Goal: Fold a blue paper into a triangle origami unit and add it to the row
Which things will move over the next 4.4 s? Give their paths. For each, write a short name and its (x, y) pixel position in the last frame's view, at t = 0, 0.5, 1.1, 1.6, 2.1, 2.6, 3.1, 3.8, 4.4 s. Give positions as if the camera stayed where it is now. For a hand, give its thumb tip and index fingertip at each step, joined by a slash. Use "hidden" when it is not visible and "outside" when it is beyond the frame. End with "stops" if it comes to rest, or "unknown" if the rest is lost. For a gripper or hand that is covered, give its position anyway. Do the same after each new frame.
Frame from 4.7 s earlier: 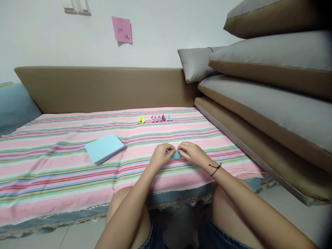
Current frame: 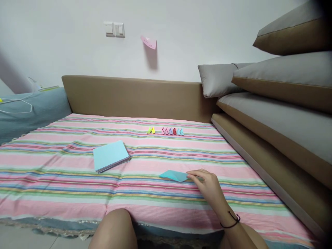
folded light blue origami paper: hidden (174, 176) (175, 164) (174, 168) (179, 164) (181, 165) (182, 163) (182, 168) (182, 169)

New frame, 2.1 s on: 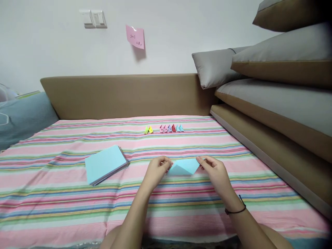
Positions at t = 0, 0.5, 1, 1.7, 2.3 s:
left hand: (173, 161)/(173, 165) (184, 165)/(179, 173) (184, 163)/(185, 163) (185, 165)/(185, 165) (188, 166)/(185, 165)
right hand: (197, 157)/(196, 162) (199, 156)/(196, 162) (191, 164)/(189, 165) (189, 166)/(188, 166) (191, 163)/(192, 168)

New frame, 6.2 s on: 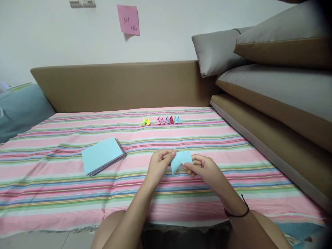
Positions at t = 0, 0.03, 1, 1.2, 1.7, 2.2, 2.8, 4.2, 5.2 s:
folded light blue origami paper: (181, 160) (181, 160) (183, 162) (185, 159) (190, 154) (184, 159) (189, 154) (187, 158) (186, 170)
left hand: (177, 151)/(180, 153) (177, 151)/(179, 152) (186, 163)/(180, 156) (187, 162)/(181, 158) (184, 158)/(178, 158) (184, 157)/(182, 156) (180, 159)/(184, 155) (188, 168)/(185, 160) (184, 156)/(184, 160)
right hand: (184, 163)/(184, 164) (184, 164)/(184, 164) (184, 159)/(185, 159) (187, 156)/(188, 157) (192, 152)/(193, 153) (188, 155)/(189, 149) (193, 152)/(193, 156) (193, 153)/(192, 153) (188, 159)/(191, 143)

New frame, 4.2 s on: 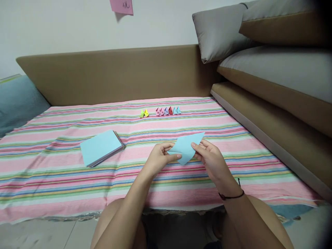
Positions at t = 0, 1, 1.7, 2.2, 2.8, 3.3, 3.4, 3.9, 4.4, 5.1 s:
folded light blue origami paper: (185, 147) (184, 160) (181, 162) (182, 161) (177, 147) (177, 144) (175, 144) (179, 146) (187, 141) (182, 148)
left hand: (186, 158)/(183, 150) (182, 145)/(182, 150) (181, 146)/(177, 145) (180, 144)/(181, 149) (170, 140)/(169, 141) (177, 142)/(173, 141) (175, 141)/(174, 140) (170, 136)/(178, 139) (182, 150)/(180, 143) (177, 143)/(174, 147)
right hand: (192, 142)/(190, 142) (186, 149)/(189, 133) (182, 155)/(182, 150) (184, 154)/(183, 147) (194, 140)/(182, 144) (181, 155)/(190, 154) (182, 153)/(186, 153) (195, 146)/(189, 144) (200, 141)/(195, 136) (193, 146)/(191, 137)

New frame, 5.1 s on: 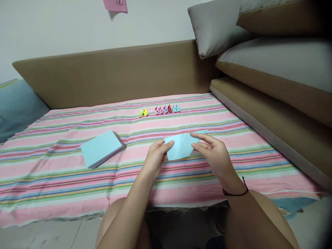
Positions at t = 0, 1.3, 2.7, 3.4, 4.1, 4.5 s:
folded light blue origami paper: (182, 146) (191, 172) (190, 163) stops
left hand: (176, 142)/(174, 146) (185, 180)/(192, 169) (187, 177)/(188, 166) (186, 175)/(187, 164) stops
right hand: (192, 144)/(190, 134) (197, 165)/(189, 163) (196, 169)/(197, 173) (196, 169)/(196, 172) (196, 169)/(197, 172) (193, 170)/(197, 168)

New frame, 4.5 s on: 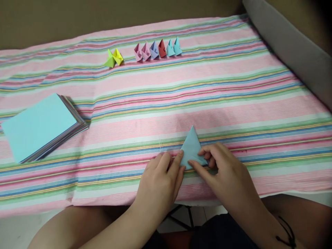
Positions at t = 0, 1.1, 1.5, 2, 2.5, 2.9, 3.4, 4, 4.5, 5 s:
folded light blue origami paper: (191, 149) (191, 148) (191, 146) (191, 150) (189, 152) (189, 154) (189, 155) (208, 206) (202, 211) (198, 200)
left hand: (183, 168)/(184, 152) (183, 168)/(185, 153) (183, 168)/(184, 152) (173, 165)/(185, 154) (171, 164)/(188, 157) (171, 165)/(188, 158) (170, 166)/(190, 158) (208, 189)/(202, 171) unknown
right hand: (194, 160)/(199, 157) (200, 164)/(184, 162) (194, 165)/(184, 159) (197, 164)/(183, 160) (182, 167)/(188, 160) (175, 167)/(190, 162) (183, 171)/(185, 161) (223, 176)/(213, 177) (216, 175)/(211, 176) (208, 166)/(204, 172)

